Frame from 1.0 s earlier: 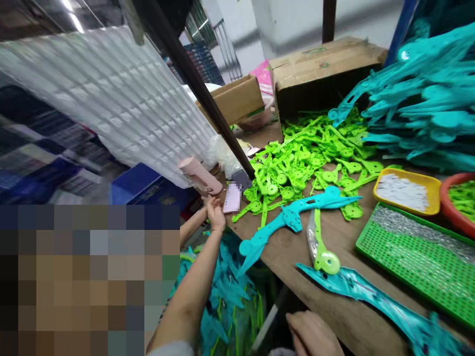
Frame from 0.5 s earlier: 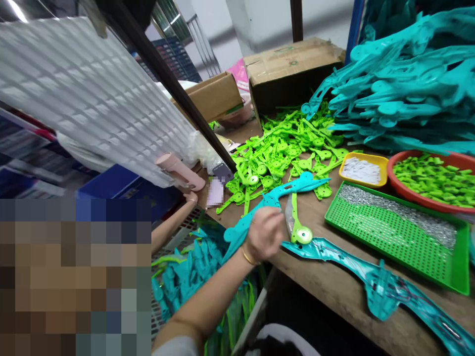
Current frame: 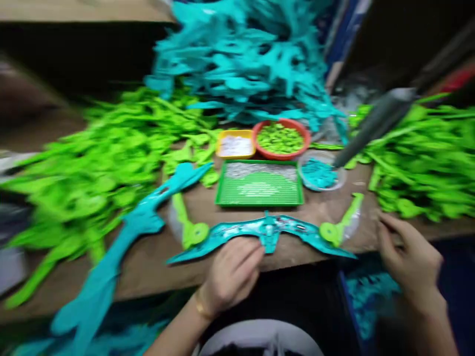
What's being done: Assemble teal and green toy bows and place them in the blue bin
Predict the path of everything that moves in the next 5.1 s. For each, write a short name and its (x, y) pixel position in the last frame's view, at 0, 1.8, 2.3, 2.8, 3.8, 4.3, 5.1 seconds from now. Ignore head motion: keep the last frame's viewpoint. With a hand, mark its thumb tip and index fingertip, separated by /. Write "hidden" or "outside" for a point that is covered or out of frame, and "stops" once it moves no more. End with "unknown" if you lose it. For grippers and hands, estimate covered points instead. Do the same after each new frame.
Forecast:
teal bow cover shell: (142, 220) (142, 220) (111, 215) (201, 237) (242, 244) (211, 235) (257, 201)
small green plastic insert: hidden hidden hidden (314, 181) (257, 157) hidden hidden
left hand: (258, 264)/(272, 253) (202, 255)/(213, 242) (120, 213)/(125, 201) (192, 228)/(211, 206) (235, 252)/(244, 230) (203, 231)/(226, 213) (227, 239)/(240, 206)

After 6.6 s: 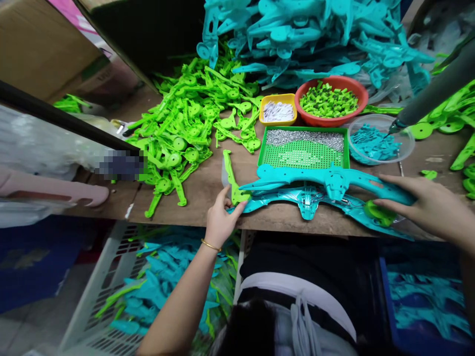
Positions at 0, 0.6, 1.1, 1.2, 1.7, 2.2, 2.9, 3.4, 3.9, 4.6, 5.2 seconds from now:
teal bow cover shell: (335, 182) (332, 185) (325, 187) (322, 189) (305, 197) (306, 199) (307, 198) (297, 194) (327, 198) (344, 200) (348, 207)
teal bow base with green blades: (307, 201) (308, 202) (307, 204) (308, 205) (308, 203) (309, 204) (306, 205) (285, 202) (300, 209) (309, 211) (314, 218)
left hand: (245, 201)/(230, 187) (242, 206)/(231, 191) (229, 206)/(223, 193) (223, 206)/(218, 195) (210, 202)/(221, 202) (221, 205)/(222, 206) (221, 203)/(220, 201) (362, 202)/(357, 194) (389, 219)/(382, 206) (419, 223)/(402, 207) (432, 230)/(412, 213)
right hand: (378, 201)/(379, 178) (376, 207)/(374, 181) (368, 208)/(366, 182) (366, 209)/(362, 182) (349, 214)/(345, 186) (348, 215)/(346, 188) (346, 213)/(345, 191) (409, 214)/(410, 202) (407, 229)/(397, 237) (432, 239)/(399, 231) (411, 228)/(401, 219)

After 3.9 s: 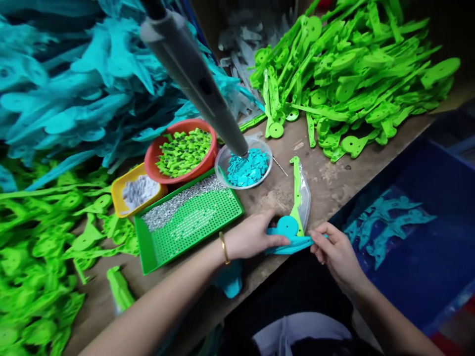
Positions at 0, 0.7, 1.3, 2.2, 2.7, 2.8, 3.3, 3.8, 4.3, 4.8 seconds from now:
teal bow cover shell: (226, 269) (237, 266) (244, 271) (254, 256) (261, 244) (263, 235) (269, 220) (276, 227) (259, 237) (250, 256)
teal bow base with green blades: (229, 277) (239, 273) (246, 277) (255, 262) (264, 251) (265, 242) (272, 226) (279, 233) (260, 244) (251, 262)
left hand: (290, 242)/(285, 223) (305, 237)/(293, 219) (315, 237)/(302, 220) (244, 232)/(245, 236) (246, 248)/(234, 264) (248, 248)/(236, 262) (232, 257)/(221, 275) (238, 257)/(229, 269) (213, 275)/(202, 290) (200, 287)/(192, 299)
right hand: (311, 233)/(313, 239) (329, 228)/(313, 231) (308, 236)/(305, 222) (322, 222)/(319, 211) (277, 248)/(275, 246) (262, 251)/(267, 255) (245, 281)/(247, 279) (197, 345)/(210, 321) (233, 299)/(238, 283) (280, 209)/(297, 211)

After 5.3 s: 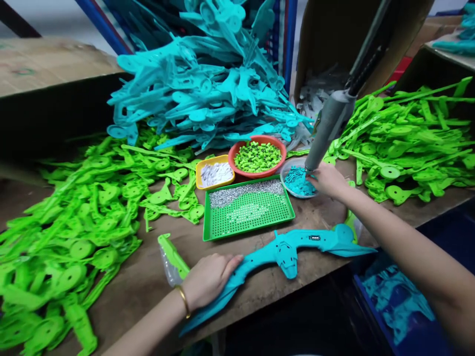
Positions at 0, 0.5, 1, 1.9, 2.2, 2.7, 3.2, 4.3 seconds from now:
teal bow cover shell: (284, 252) (281, 249) (283, 248) (284, 249) (284, 250) (284, 251) (283, 254) (276, 258)
gray electric screwdriver: (328, 129) (328, 129) (328, 129) (328, 129) (328, 129) (328, 129) (328, 129) (295, 162)
small teal battery cover: (310, 175) (315, 216) (310, 232) (308, 233) (309, 233) hidden hidden hidden
left hand: (240, 256)/(233, 276) (244, 256)/(237, 271) (245, 257)/(239, 268) (245, 257)/(240, 268) (244, 258)/(238, 269) (243, 266)/(229, 275) (245, 262)/(233, 274) (192, 249)/(179, 244)
right hand: (305, 178)/(306, 177) (319, 218)/(317, 213) (307, 233)/(308, 236) (307, 234)/(308, 237) (309, 237)/(305, 236) (309, 238)/(306, 234) (291, 242)/(287, 228) (253, 169)/(269, 148)

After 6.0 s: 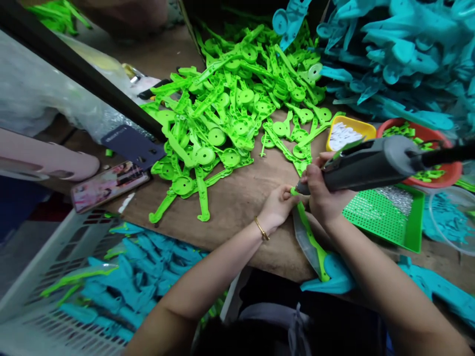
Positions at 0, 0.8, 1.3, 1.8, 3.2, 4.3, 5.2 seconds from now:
teal bow cover shell: (412, 279) (422, 273) (417, 275) (415, 278) (425, 276) (422, 282) (415, 268)
teal bow base with green blades: (413, 285) (424, 279) (418, 282) (416, 284) (427, 282) (420, 287) (416, 274)
gray electric screwdriver: (364, 166) (426, 180) (436, 226) hidden (421, 176) (461, 245) (423, 188)
left hand: (308, 196)/(297, 195) (321, 236)/(302, 207) (326, 236)/(304, 211) (325, 236)/(303, 209) (331, 249)/(305, 219) (329, 245)/(306, 223) (324, 242)/(310, 228)
right hand: (303, 166)/(314, 162) (388, 167)/(393, 168) (359, 220)/(386, 203) unknown

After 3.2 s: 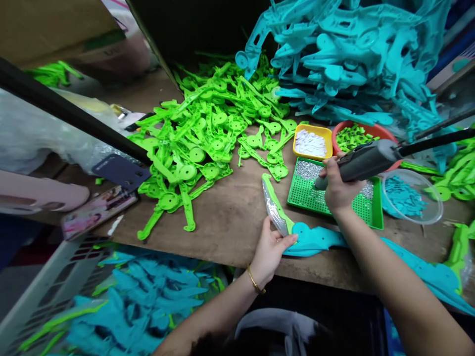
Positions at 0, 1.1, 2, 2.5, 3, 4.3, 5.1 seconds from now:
teal bow cover shell: (382, 247) (377, 251) (373, 243) (389, 267) (364, 264) (376, 246) (380, 289)
teal bow base with green blades: (384, 252) (376, 256) (375, 248) (392, 272) (365, 270) (378, 251) hidden
gray electric screwdriver: (361, 163) (374, 210) (363, 173) (370, 244) hidden (373, 181) hidden
left hand: (300, 236)/(282, 216) (299, 233)/(282, 220) (294, 231)/(286, 223) (294, 232)/(286, 225) (293, 234)/(286, 225) (290, 248)/(279, 229) (286, 249)/(277, 234)
right hand: (329, 161)/(333, 160) (323, 211)/(331, 194) (328, 170)/(335, 167) (329, 243)/(341, 222) unknown

